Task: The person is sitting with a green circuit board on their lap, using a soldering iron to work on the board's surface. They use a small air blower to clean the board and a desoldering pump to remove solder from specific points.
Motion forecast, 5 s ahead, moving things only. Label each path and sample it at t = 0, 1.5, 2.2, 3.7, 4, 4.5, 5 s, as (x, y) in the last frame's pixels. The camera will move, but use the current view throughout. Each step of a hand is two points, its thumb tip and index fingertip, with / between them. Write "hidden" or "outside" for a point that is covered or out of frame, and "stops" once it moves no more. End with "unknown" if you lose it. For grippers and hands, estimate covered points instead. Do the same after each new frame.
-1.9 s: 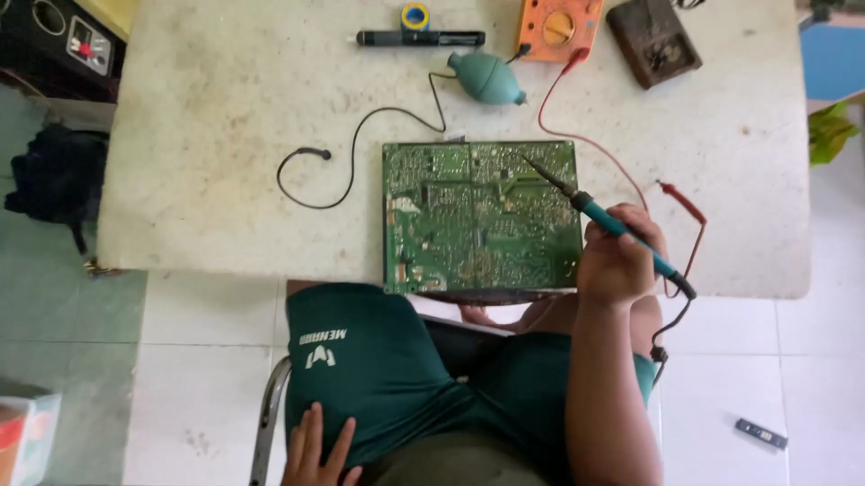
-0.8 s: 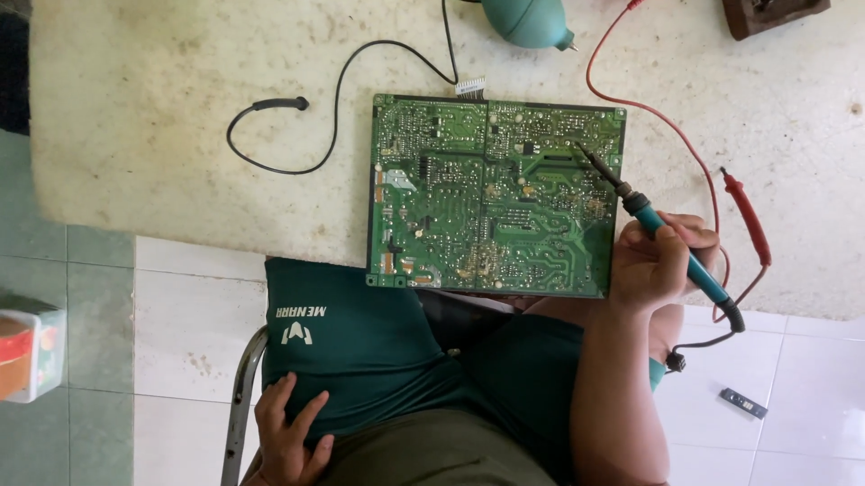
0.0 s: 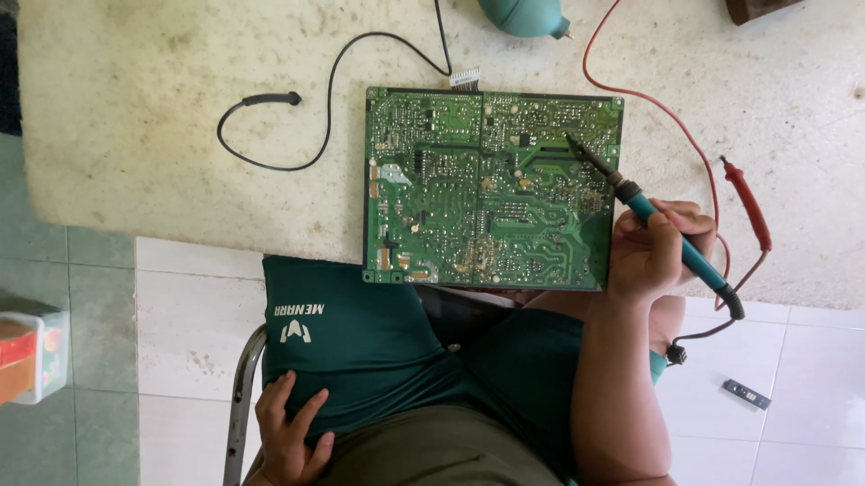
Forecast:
teal soldering iron: (649, 213) (649, 212) (635, 206) (628, 205) (628, 206) (627, 206) (649, 235)
right hand: (659, 218)/(667, 228) (664, 224)/(668, 224) (647, 222)/(656, 220) (635, 219)/(648, 220) (634, 220)/(648, 219) (634, 220)/(648, 220) (669, 256)/(683, 254)

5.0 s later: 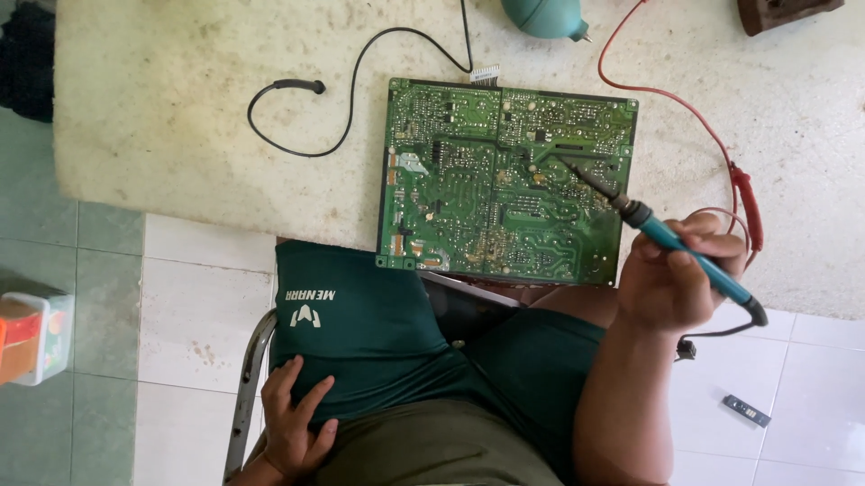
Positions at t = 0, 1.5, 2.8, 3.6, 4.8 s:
teal soldering iron: (660, 232) (586, 224) (582, 223) (610, 221) (575, 235)
left hand: (333, 419)/(329, 380) (334, 420)/(332, 379) (334, 420)/(332, 379) (355, 419)/(350, 378) (377, 157)/(363, 183)
right hand: (679, 253)/(692, 252) (600, 240)/(609, 241) (593, 233)/(600, 240) (627, 239)/(632, 235) (584, 244)/(600, 246)

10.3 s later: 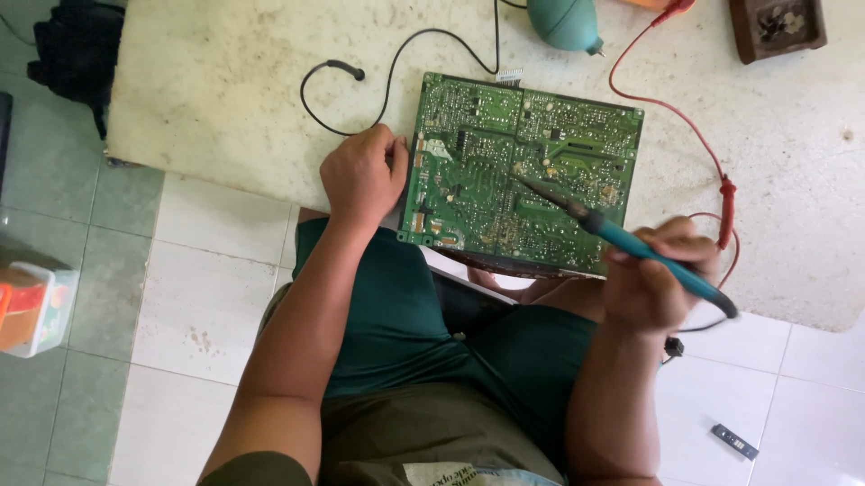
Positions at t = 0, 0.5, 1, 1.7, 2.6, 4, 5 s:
teal soldering iron: (624, 240) (776, 105) outside outside outside stops
teal rubber air blower: (564, 20) (564, 20) (564, 20) (564, 20) (564, 20) (650, 121) (546, 208)

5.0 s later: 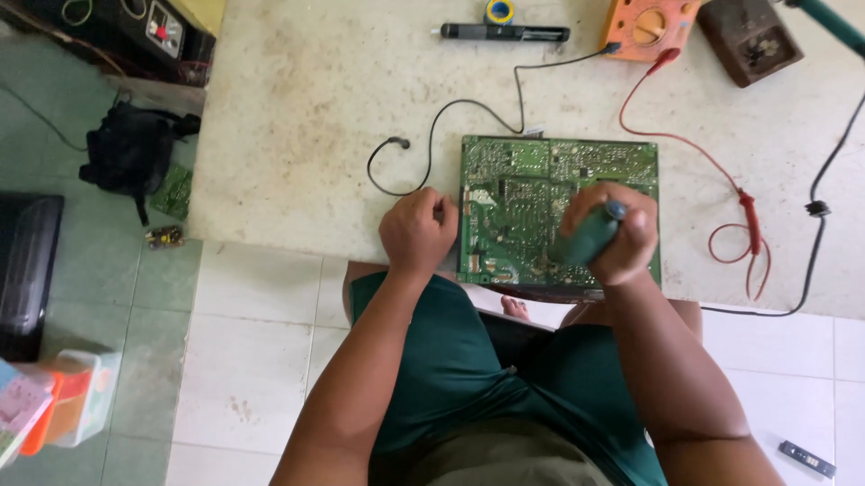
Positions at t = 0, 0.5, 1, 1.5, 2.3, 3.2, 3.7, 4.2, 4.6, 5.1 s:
teal rubber air blower: (588, 236) (511, 172) (515, 111) (658, 100) (680, 167) (684, 261) (619, 261) (594, 259) (528, 250) (481, 214)
right hand: (648, 211)/(584, 222) (561, 135)/(509, 156) (549, 74)/(518, 91) (713, 51)/(692, 74) (732, 116)/(673, 143) (771, 245)/(684, 247) (684, 238)/(612, 249) (666, 234)/(583, 246) (590, 216)/(510, 234) (520, 172)/(463, 198)

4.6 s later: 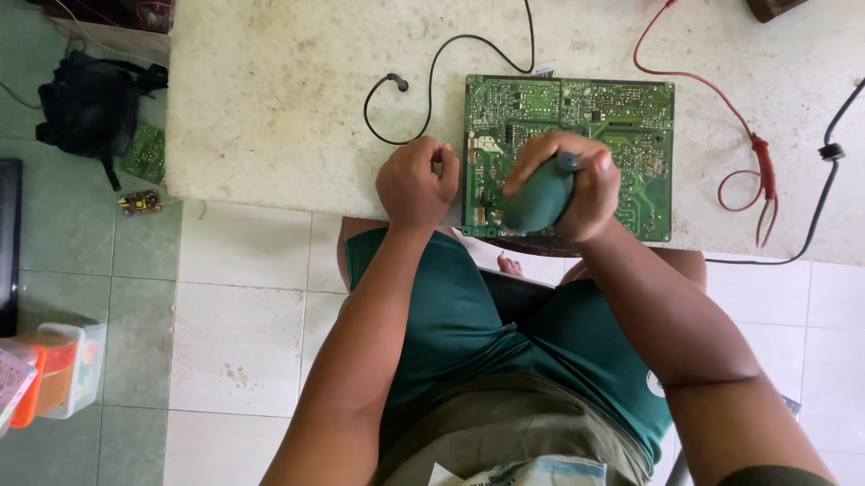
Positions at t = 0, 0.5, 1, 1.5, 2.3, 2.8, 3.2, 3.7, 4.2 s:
teal rubber air blower: (539, 197) (487, 161) (524, 45) (545, 34) (595, 35) (608, 18) stops
left hand: (444, 147)/(440, 167) (443, 147)/(438, 165) (437, 145)/(432, 172) (435, 145)/(432, 173) (437, 145)/(434, 175) (451, 147)/(437, 171) (470, 165)/(457, 180) outside outside
right hand: (615, 153)/(522, 179) (536, 107)/(470, 142) outside/(516, 23) outside (582, 16)/outside (740, 142)/(729, 153) (729, 154)/(716, 178) (716, 154)/(710, 176) (713, 156)/(705, 177)

